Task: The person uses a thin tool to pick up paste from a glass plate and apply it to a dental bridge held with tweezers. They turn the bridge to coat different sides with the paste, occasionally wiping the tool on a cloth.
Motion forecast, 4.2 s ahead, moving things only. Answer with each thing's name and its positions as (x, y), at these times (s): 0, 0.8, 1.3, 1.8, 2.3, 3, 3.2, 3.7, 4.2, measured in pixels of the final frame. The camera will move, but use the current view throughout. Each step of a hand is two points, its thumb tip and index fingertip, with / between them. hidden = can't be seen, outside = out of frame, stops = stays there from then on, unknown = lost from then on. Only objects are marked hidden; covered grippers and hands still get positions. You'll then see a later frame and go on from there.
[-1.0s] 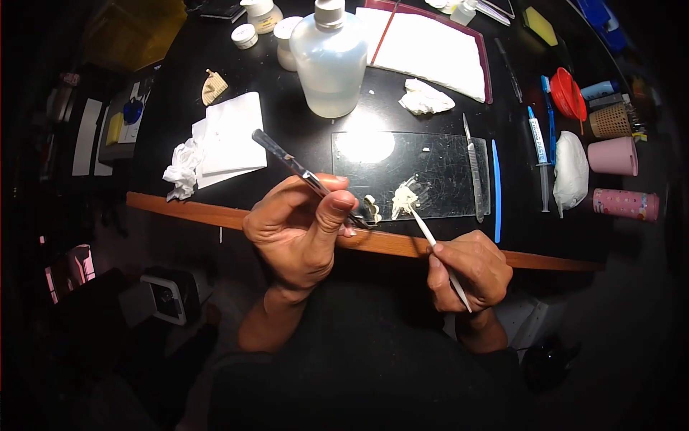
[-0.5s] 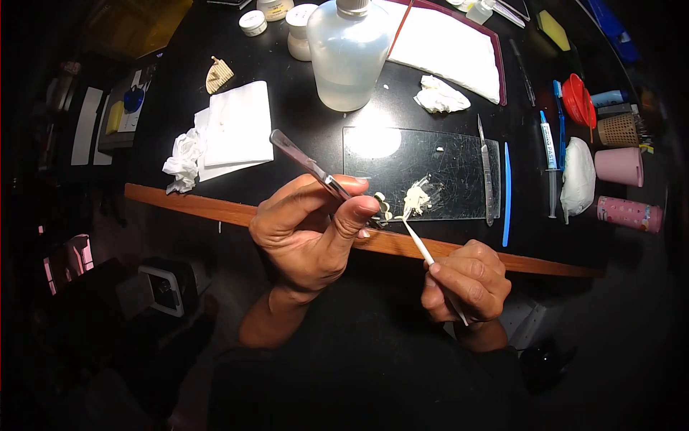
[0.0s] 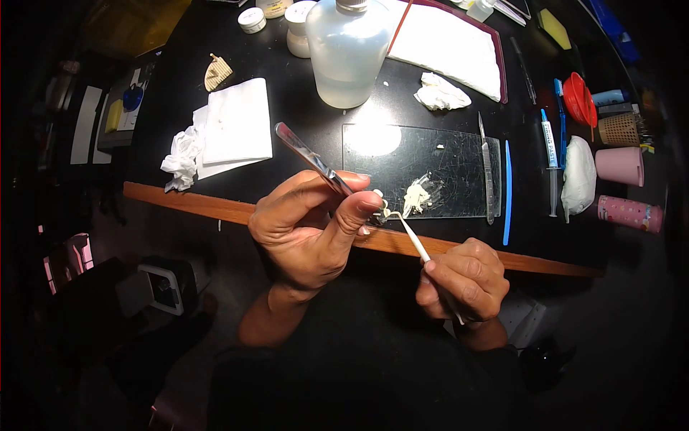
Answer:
metal tweezers: (332, 177) (374, 167) stops
thin white applicator tool: (427, 262) (436, 270) (433, 272) (431, 271) (430, 271) (456, 252) (452, 250) (431, 274) (429, 274)
small dental bridge: (383, 205) (375, 238) stops
left hand: (371, 198)/(362, 184) (390, 180)/(394, 177) stops
right hand: (415, 272)/(425, 265) (439, 270)/(437, 271) (434, 273)/(431, 273) unknown

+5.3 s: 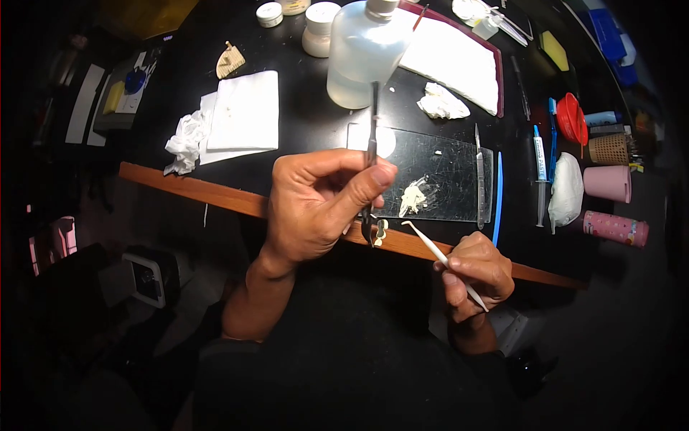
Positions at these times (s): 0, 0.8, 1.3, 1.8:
metal tweezers: (371, 157) (317, 191) (305, 184) (306, 175)
thin white applicator tool: (446, 262) (451, 250) (458, 253) (458, 252)
small dental bridge: (381, 232) (391, 219) (399, 205) (393, 205)
left hand: (386, 170)/(391, 172) (294, 173)/(322, 175) (307, 189)/(328, 179) (295, 169)/(324, 169)
right hand: (445, 267)/(447, 263) (446, 245)/(447, 238) (458, 254)/(458, 246) (454, 252)/(458, 245)

